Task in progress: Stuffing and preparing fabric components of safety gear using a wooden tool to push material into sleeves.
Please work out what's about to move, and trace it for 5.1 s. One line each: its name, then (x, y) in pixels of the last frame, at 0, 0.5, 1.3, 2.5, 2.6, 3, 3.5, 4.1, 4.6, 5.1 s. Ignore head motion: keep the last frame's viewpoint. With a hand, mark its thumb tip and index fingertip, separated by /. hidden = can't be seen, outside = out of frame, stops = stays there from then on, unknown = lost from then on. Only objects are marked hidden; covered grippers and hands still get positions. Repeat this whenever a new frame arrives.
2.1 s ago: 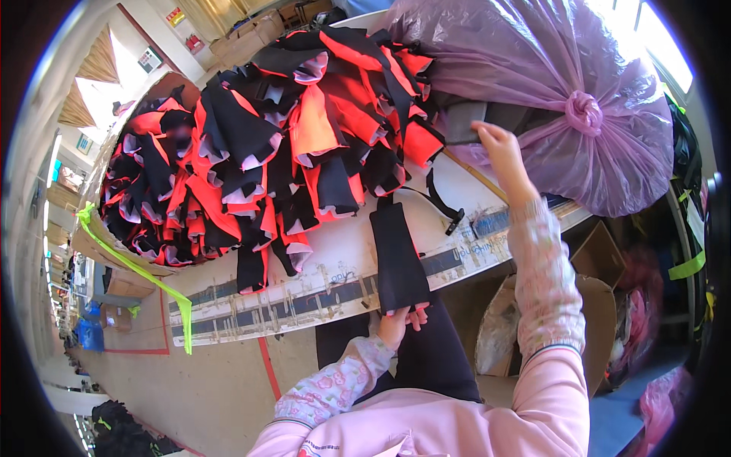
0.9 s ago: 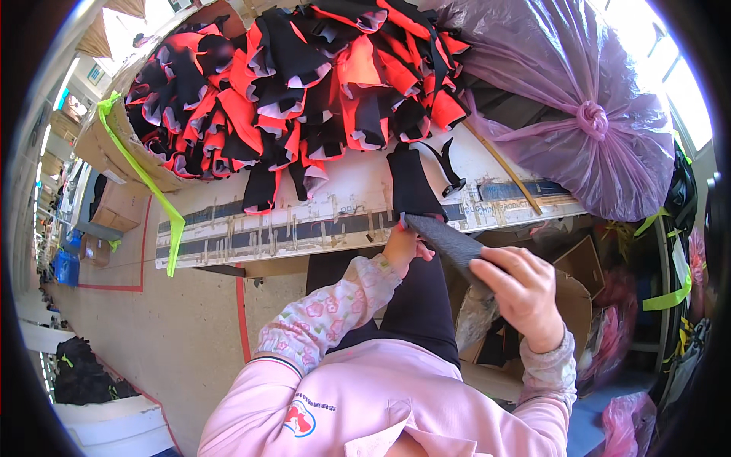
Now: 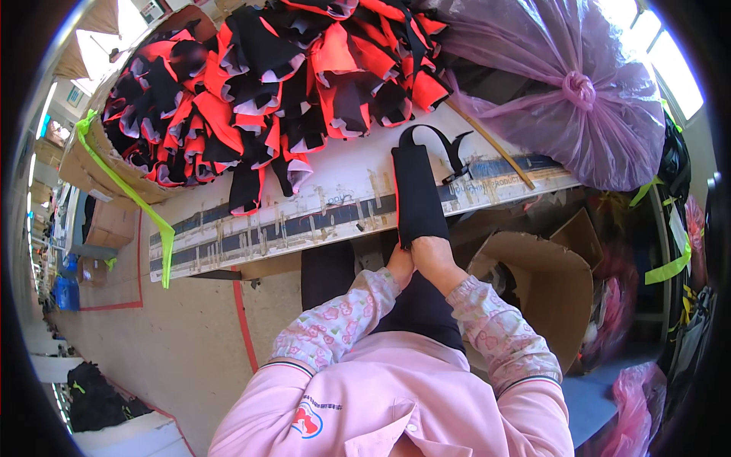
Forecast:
black and orange fabric pouch with strap: (418, 197) (410, 189) (408, 180) (412, 206) (414, 208) (429, 201) (482, 228) (568, 326) hidden hidden
black and orange fabric pouch with strap: (335, 51) (335, 51) (335, 51) (335, 51) (335, 51) (335, 51) (335, 51) (335, 51) (300, 37) (418, 225)
left hand: (419, 239)/(424, 232) (418, 235)/(426, 242) (408, 227)/(410, 228) (411, 243)/(412, 255) (410, 242)/(411, 254) (418, 243)/(426, 257) (436, 205)/(444, 200) (339, 114)/(326, 113) (295, 60)/(306, 54) (424, 270)/(432, 260)
right hand: (415, 247)/(418, 251) (407, 234)/(411, 235) (424, 229)/(413, 208) (386, 162)/(407, 136) (389, 175)/(407, 144) (438, 250)/(437, 232) (517, 265)/(513, 251) (626, 301)/(630, 289) (426, 188)/(423, 173) (421, 198)/(428, 170)

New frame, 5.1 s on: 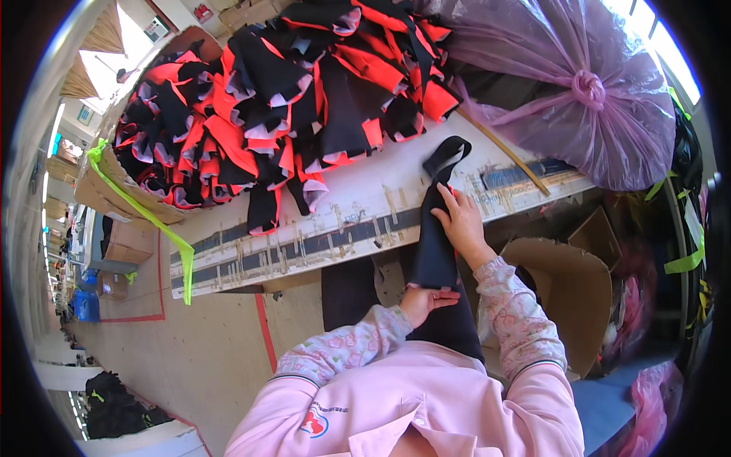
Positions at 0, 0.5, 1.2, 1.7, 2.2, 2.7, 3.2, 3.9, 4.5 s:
black and orange fabric pouch with strap: (434, 240) (417, 211) (425, 206) (426, 210) (430, 200) (432, 206) (437, 201) (440, 201) (435, 206)
wooden stick: (506, 150) (506, 150) (506, 150) (506, 150) (506, 150) (506, 150) (508, 156) (477, 290) (453, 263)
left hand: (442, 284)/(450, 273) (411, 247)/(431, 248) (428, 246)/(435, 239) (427, 247)/(438, 248) (431, 250)/(440, 241) (438, 246)/(448, 242) (442, 237)/(454, 239) (446, 239)/(458, 244) (447, 246)/(458, 247)
right hand: (437, 212)/(442, 184) (424, 182)/(423, 163) (442, 254)/(437, 210) (449, 249)/(438, 213) (429, 233)/(434, 196) (413, 199)/(424, 168) (527, 189)/(529, 183) (503, 328)/(499, 338) (462, 272)/(456, 287)

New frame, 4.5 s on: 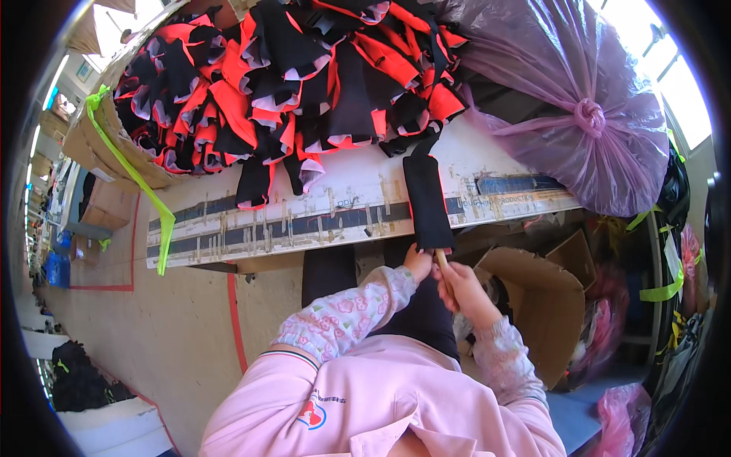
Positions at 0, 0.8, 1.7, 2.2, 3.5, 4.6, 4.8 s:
black and orange fabric pouch with strap: (427, 203) (431, 203) (401, 189) (399, 194) (430, 198) (424, 204) (425, 206)
gray foam pad: hidden hidden hidden (506, 107) (443, 257) hidden hidden
wooden stick: (441, 259) (436, 262) (498, 158) (506, 154) stops
left hand: (434, 243)/(444, 246) (430, 241)/(439, 246) (406, 231)/(419, 235) (408, 235)/(420, 239) (424, 232)/(444, 236) (420, 257)/(422, 247) (422, 261)/(427, 251)
right hand: (448, 270)/(440, 284) (435, 277)/(427, 289) (544, 168)/(546, 176) (504, 115)/(507, 125) (452, 295)/(445, 270) (411, 256)/(410, 250) (416, 265)/(412, 260)

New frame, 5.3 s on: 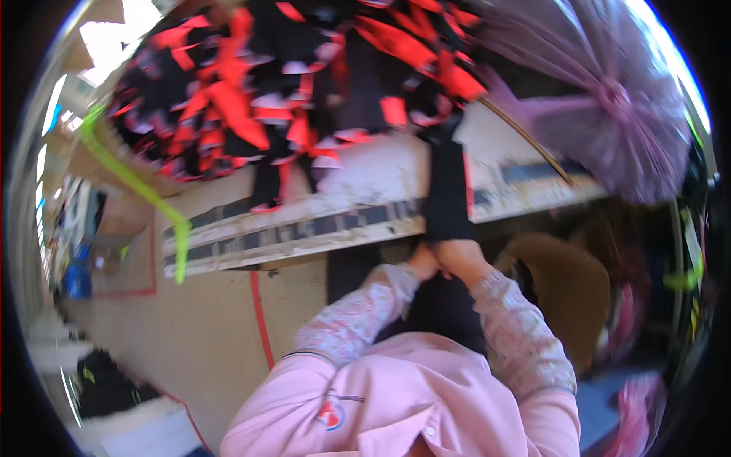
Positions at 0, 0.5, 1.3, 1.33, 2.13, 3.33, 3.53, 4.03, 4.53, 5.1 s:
black and orange fabric pouch with strap: (448, 192) (438, 194) (454, 192) (455, 191) (446, 193) (552, 257) (581, 332) hidden hidden hidden
black and orange fabric pouch with strap: (363, 94) (363, 94) (363, 94) (363, 94) (363, 94) (363, 94) (363, 94) (421, 148) (440, 197) (433, 195)
left hand: (448, 255)/(451, 250) (453, 226)/(459, 232) (445, 225)/(453, 232) (446, 228)/(453, 233) (455, 243)/(455, 251) (437, 179)/(478, 198) (369, 150)/(365, 153) (418, 190)/(412, 172) (429, 233)/(440, 239) (430, 234)/(433, 230)
right hand: (439, 261)/(441, 264) (448, 242)/(438, 229) (466, 244)/(459, 221) (465, 241)/(459, 218) (435, 211)/(444, 174) (570, 297)/(575, 282) (609, 349)/(607, 345) (498, 222)/(502, 185) (463, 235)/(450, 204) (450, 242)/(438, 218)

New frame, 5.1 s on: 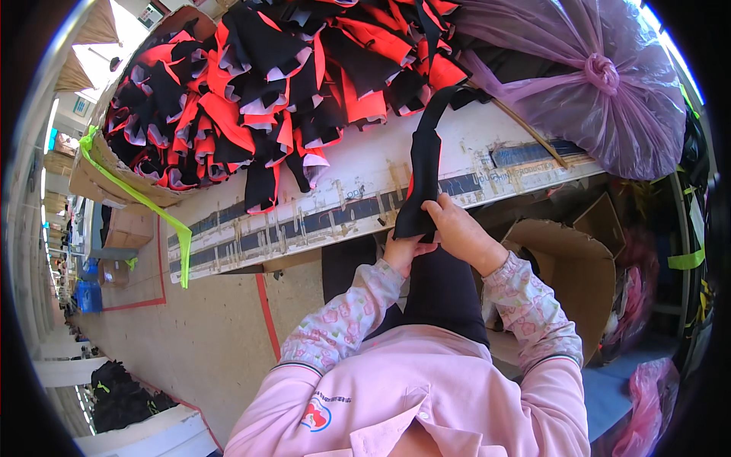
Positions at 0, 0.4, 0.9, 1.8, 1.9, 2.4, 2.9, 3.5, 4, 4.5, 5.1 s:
wooden stick: (527, 127) (527, 127) (527, 127) (524, 135) (522, 166) (478, 277) (442, 237) (454, 260) (457, 259) (510, 147) (508, 135)
left hand: (422, 224)/(426, 220) (416, 225)/(429, 220) (424, 226)/(433, 221) (430, 219)/(443, 216) (431, 219)/(444, 216) (435, 220)/(450, 220) (441, 221)/(450, 233) (439, 228)/(448, 234) (431, 223)/(440, 231) (424, 223)/(436, 224) (425, 229)/(436, 227)
right hand: (442, 231)/(427, 208) (438, 231)/(429, 209) (404, 199)/(415, 156) (550, 176)/(549, 178) (545, 222)/(542, 231) (505, 317)/(501, 328) (455, 243)/(451, 259) (456, 286)/(451, 294) (474, 293)/(470, 305) (546, 165)/(551, 166) (515, 82)/(522, 91)

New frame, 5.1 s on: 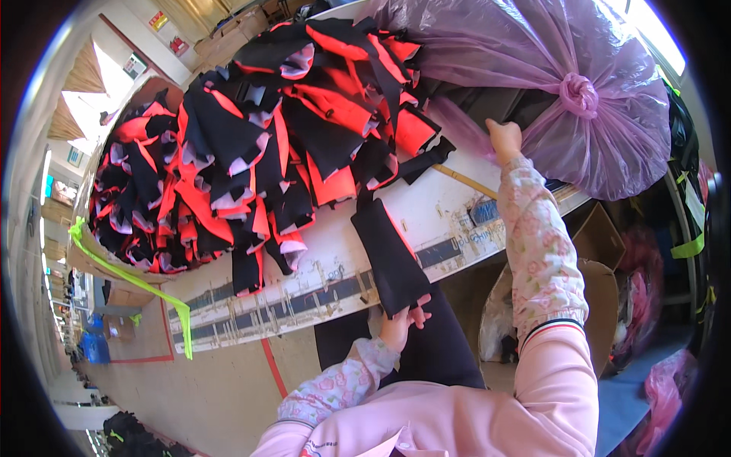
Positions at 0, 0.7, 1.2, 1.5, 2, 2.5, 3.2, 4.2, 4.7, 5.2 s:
black and orange fabric pouch with strap: (389, 258) (391, 257) (390, 255) (392, 251) (397, 239) (415, 253) (416, 247) (406, 248) (399, 247) (395, 247)
gray foam pad: hidden (484, 109) (502, 98) (529, 98) (456, 321) (421, 317) hidden hidden hidden hidden
left hand: (409, 299)/(420, 293) (407, 298)/(419, 294) (406, 296)/(420, 294) (407, 290)/(422, 286) (420, 274)/(432, 279) (428, 298)/(440, 289) (435, 294)/(442, 301) (414, 291)/(420, 292) (408, 290)/(420, 299) (414, 289)/(425, 288)
right hand: (489, 122)/(497, 130) (471, 131)/(476, 140) (517, 106)/(520, 109) (543, 141)/(551, 124) (490, 367)/(488, 354) (437, 329)/(424, 307) (437, 306)/(442, 311) (399, 300)/(405, 299) (395, 301)/(403, 299) (417, 299)/(402, 283)

